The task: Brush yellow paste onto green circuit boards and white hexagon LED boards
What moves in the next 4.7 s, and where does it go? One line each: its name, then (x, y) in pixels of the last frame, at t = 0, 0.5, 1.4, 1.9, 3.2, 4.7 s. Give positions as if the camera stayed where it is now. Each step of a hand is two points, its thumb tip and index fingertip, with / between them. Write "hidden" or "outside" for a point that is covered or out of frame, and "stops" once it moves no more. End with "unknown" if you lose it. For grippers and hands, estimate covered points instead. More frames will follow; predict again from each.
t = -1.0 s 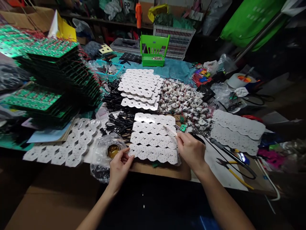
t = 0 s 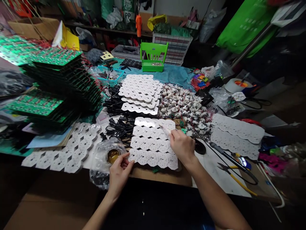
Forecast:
pink and white toothbrush: (169, 132) (160, 129) (145, 123) (149, 127) (123, 159) (161, 160)
white hexagon LED board panel: (154, 142) (154, 142) (154, 142) (154, 143) (142, 90) (142, 90)
left hand: (133, 160)/(129, 153) (133, 160)/(129, 153) (133, 160)/(130, 154) (139, 166)/(135, 157) (110, 119)/(106, 111) (135, 162)/(128, 155)
right hand: (172, 132)/(173, 135) (163, 131)/(164, 133) (148, 127)/(149, 127) (152, 128)/(153, 129) (128, 160)/(130, 162) (169, 163)/(167, 162)

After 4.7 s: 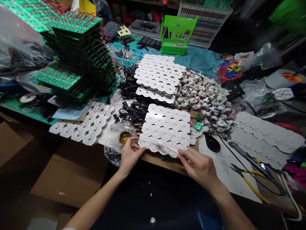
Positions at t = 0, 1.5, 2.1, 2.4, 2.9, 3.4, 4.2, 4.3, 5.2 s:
pink and white toothbrush: (172, 149) (198, 163) (197, 151) (187, 148) (175, 145) (166, 138) (156, 133) (154, 138) (167, 129)
right hand: (181, 154)/(178, 153) (207, 169)/(204, 169) (203, 155)/(201, 154) (195, 152)/(192, 152) (184, 145)/(182, 148) (173, 140)/(172, 142) (162, 137)/(162, 139) (161, 138)/(162, 141) (173, 129)/(173, 132)

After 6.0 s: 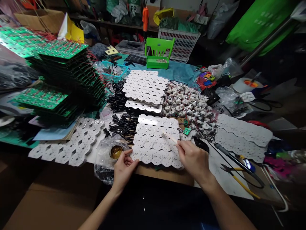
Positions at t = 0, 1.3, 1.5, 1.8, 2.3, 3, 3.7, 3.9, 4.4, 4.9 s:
pink and white toothbrush: (175, 141) (178, 127) (171, 131) (168, 128) (156, 128) (150, 124) (162, 166) (139, 163) (127, 156) (145, 159)
white hexagon LED board panel: (157, 140) (157, 140) (157, 140) (157, 140) (157, 140) (157, 140) (157, 103) (146, 89) stops
left hand: (138, 159)/(132, 150) (139, 159)/(132, 147) (139, 159)/(133, 147) (138, 159)/(133, 148) (139, 159)/(134, 149) (137, 160)/(130, 148) (133, 111)/(130, 109) (132, 97)/(126, 95) (120, 100)/(118, 95) (132, 162)/(130, 160)
right hand: (178, 144)/(178, 146) (180, 132)/(181, 134) (174, 135)/(174, 137) (170, 131)/(171, 133) (160, 131)/(160, 132) (152, 125)/(153, 126) (172, 175)/(168, 171) (147, 167)/(143, 163) (132, 157)/(135, 159) (153, 162)/(151, 160)

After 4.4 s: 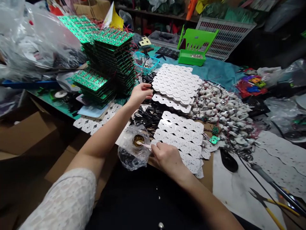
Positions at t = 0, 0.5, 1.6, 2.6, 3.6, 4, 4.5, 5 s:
pink and white toothbrush: (149, 146) (167, 154) (186, 163) (210, 177) (210, 166) (196, 156) (195, 156) (176, 149)
left hand: (152, 91)/(151, 86) (152, 154)/(149, 151) (154, 151)/(148, 151) stops
right hand: (154, 149)/(156, 151) (175, 161)/(173, 158) (195, 170)/(192, 166) (218, 186)/(214, 183) (218, 171)/(215, 171) (203, 160)/(199, 159) (203, 164)/(199, 165) (183, 152)/(181, 153)

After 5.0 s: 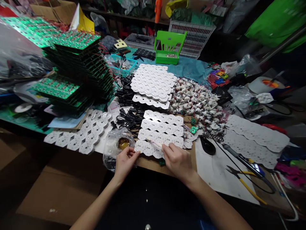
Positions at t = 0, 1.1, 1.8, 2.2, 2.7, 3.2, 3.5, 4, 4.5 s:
pink and white toothbrush: (159, 146) (154, 126) (168, 135) (175, 134) (180, 135) (184, 131) (180, 124) (172, 123) (159, 122)
right hand: (165, 147)/(164, 148) (159, 127)/(159, 130) (173, 137)/(173, 140) (179, 136)/(179, 139) (184, 138)/(184, 139) (186, 134)/(187, 136) (183, 127)/(184, 129) (174, 126)/(175, 127) (164, 124)/(164, 126)

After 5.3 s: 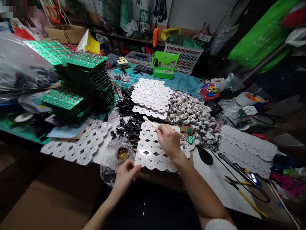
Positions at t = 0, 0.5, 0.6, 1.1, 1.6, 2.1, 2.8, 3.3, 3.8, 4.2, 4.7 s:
pink and white toothbrush: (154, 126) (167, 161) (171, 173) (134, 157) (156, 160) (156, 160) (170, 172) (182, 177) (194, 182) (192, 171) (178, 162)
white hexagon LED board panel: (159, 146) (175, 135) (169, 112) (152, 93) stops
left hand: (141, 164)/(134, 169) (145, 140)/(137, 138) (145, 121)/(137, 120) (137, 100)/(133, 100) (136, 166)/(134, 167) (140, 164)/(137, 168) (141, 163)/(136, 167) stops

